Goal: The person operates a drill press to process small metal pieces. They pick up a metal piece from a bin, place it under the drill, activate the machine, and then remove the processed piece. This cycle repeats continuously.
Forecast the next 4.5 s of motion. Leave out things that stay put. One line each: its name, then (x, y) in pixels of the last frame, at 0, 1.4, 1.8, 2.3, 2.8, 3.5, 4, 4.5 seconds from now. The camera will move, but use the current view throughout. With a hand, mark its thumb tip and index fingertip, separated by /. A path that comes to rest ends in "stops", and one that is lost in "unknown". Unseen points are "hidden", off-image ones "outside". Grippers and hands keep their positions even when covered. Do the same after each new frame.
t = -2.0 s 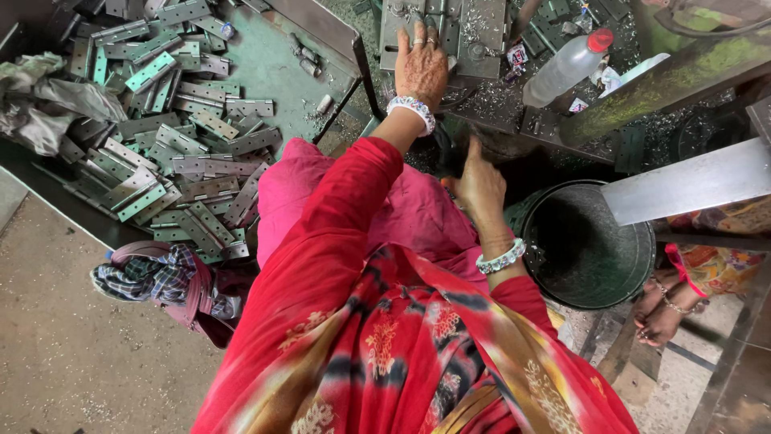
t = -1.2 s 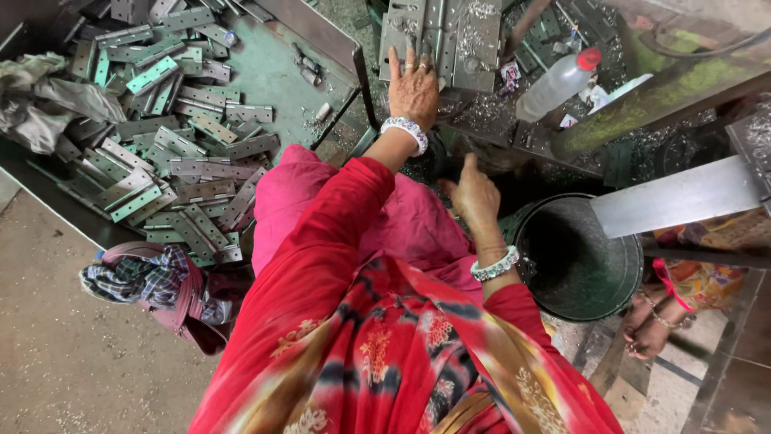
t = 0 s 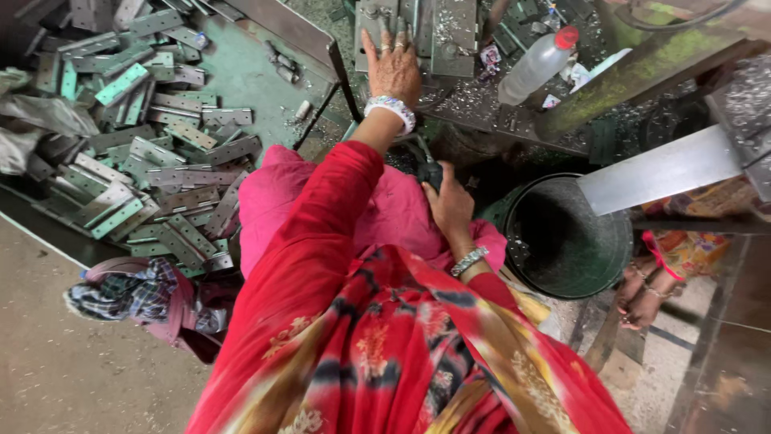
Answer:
drill press lever with black grip: (431, 176) (445, 115) (448, 117) (430, 138) (434, 177) (437, 173) (438, 161) (438, 163)
metal hinge: (412, 24) (430, 64) (435, 15) (417, 51) (416, 40) stops
left hand: (414, 67)/(412, 43) (406, 91)/(414, 71) (440, 34)/(441, 13) (415, 70)/(409, 48) (418, 62)/(410, 37) (415, 72)/(411, 54) (412, 54)/(413, 41) (418, 59)/(414, 30)
right hand: (423, 187)/(444, 164) (447, 135)/(460, 120) (452, 134)/(457, 123) (430, 154)/(448, 134) (425, 187)/(447, 165) (432, 177)/(454, 155) stops

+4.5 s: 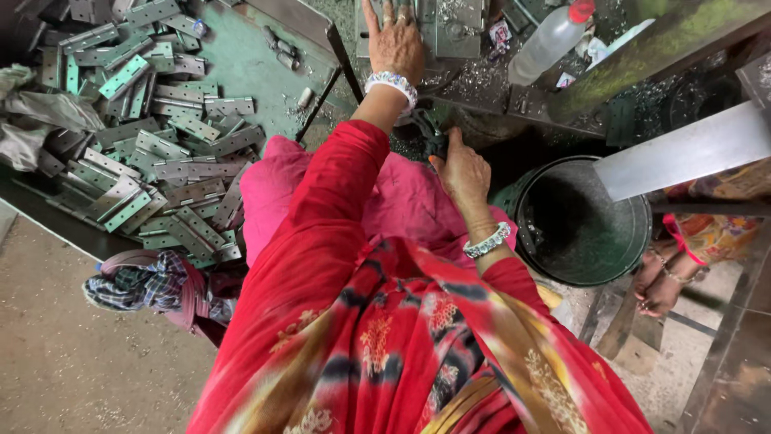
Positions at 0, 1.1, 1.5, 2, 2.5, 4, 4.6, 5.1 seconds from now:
drill press lever with black grip: (438, 145) (444, 119) (449, 102) (451, 92) hidden (440, 131) (436, 150) (436, 156)
metal hinge: hidden hidden hidden (418, 63) (440, 80) (412, 7) outside outside
right hand: (431, 161)/(451, 138) (432, 112)/(447, 100) (442, 110)/(465, 97) (435, 104)/(463, 62) (447, 98)/(454, 75) (433, 155)/(457, 132) (428, 155)/(448, 134) (426, 161)/(446, 137)

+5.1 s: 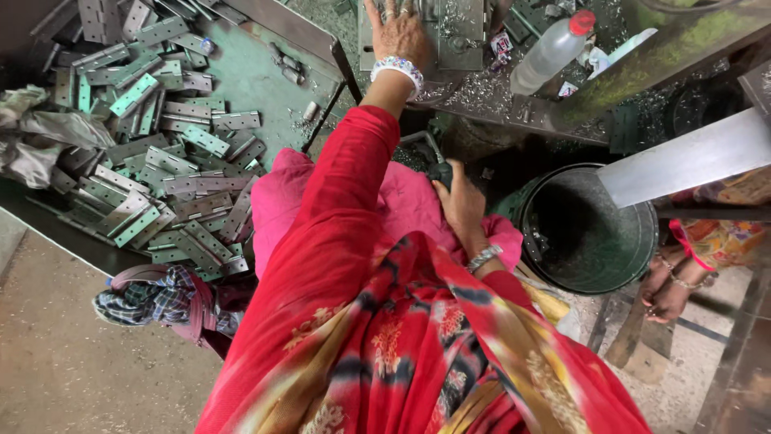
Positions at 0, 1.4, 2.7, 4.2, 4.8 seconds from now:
drill press lever with black grip: (442, 175) (438, 150) (443, 161) (442, 148) (441, 174)
metal hinge: (419, 10) (418, 40) (415, 56) (417, 46) (410, 31)
left hand: (420, 37)/(421, 8) (420, 78)/(413, 68) (423, 75)/(414, 57) (424, 70)/(412, 59) (417, 71)/(413, 49)
right hand: (433, 180)/(452, 157) (436, 169)/(455, 143) (436, 173)/(457, 155) (437, 162)/(457, 141) (433, 183)/(453, 164)

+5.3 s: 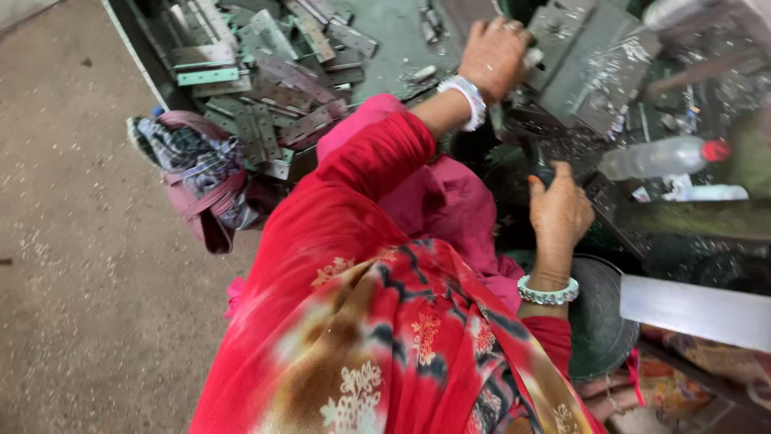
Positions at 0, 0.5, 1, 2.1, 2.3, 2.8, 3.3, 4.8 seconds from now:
drill press lever with black grip: (545, 176) (553, 183) (554, 183) (552, 183) (524, 206) (526, 199) (525, 206) (555, 174)
metal hinge: hidden hidden hidden (598, 80) (601, 69) (607, 57) (610, 51) (585, 91)
left hand: (519, 63)/(517, 44) (366, 46)/(366, 37) (350, 55)/(349, 40) (566, 118)/(571, 101) (571, 111)/(567, 98) (580, 98)/(587, 77) (576, 92)/(587, 64) (571, 108)/(566, 99)
right hand: (531, 183)/(556, 169) (539, 187)/(562, 176) (543, 184)/(566, 172) (539, 196)/(570, 186) (514, 203)/(543, 197) (511, 201)/(544, 193) (513, 201)/(540, 194) (539, 186)/(573, 173)

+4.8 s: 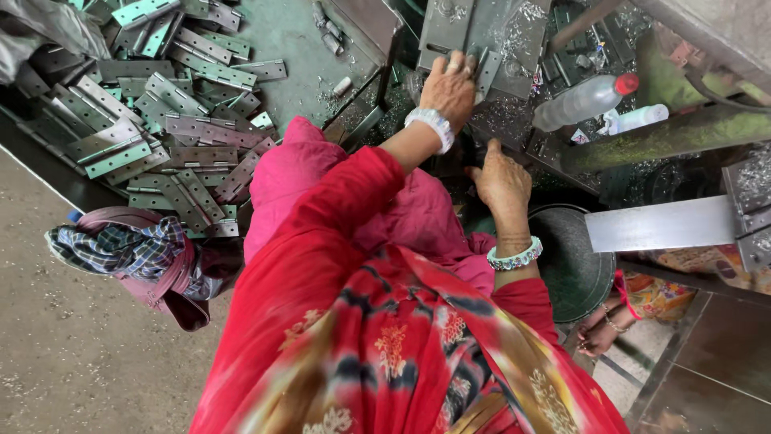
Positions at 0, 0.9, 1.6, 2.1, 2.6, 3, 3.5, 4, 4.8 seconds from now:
drill press lever with black grip: (478, 157) (464, 180) (468, 180) (472, 164) (477, 160) (486, 162) stops
metal hinge: (479, 72) (483, 27) (482, 23) (480, 20) (468, 4) (354, 44) (248, 81) stops
left hand: (474, 91)/(467, 82) (479, 61)/(476, 53) (474, 59)/(471, 42) (477, 52)/(472, 36) (467, 45)/(467, 24) (271, 59)/(268, 50) (282, 70)/(269, 60) (263, 103)/(273, 72) (268, 96)/(268, 84)
right hand: (468, 172)/(494, 151) (456, 182)/(484, 165) (457, 189)/(484, 175) (460, 178)/(484, 166) (467, 173)/(491, 153) (476, 169)/(494, 149) stops

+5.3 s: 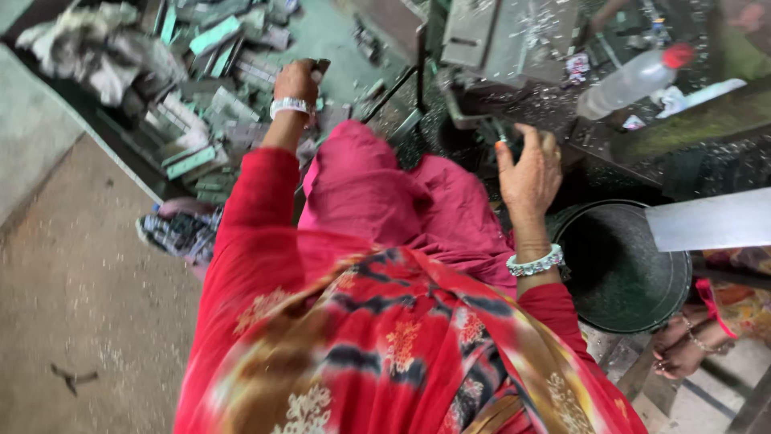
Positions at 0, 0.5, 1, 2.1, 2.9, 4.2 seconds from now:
drill press lever with black grip: (512, 145) hidden hidden (496, 166) (500, 164) (494, 156)
metal hinge: (318, 68) (525, 125) (514, 117) (506, 36) (503, 31) (512, 24)
left hand: (322, 75)/(322, 69) (532, 115)/(521, 98) (501, 91)/(501, 80) (512, 69)/(498, 55) (500, 60)/(502, 33) (518, 56)/(521, 39)
right hand: (499, 145)/(521, 126) (515, 137)/(537, 110) (526, 138)/(542, 116) (483, 184)/(515, 152) (487, 179)/(515, 161) (488, 169)/(515, 144)

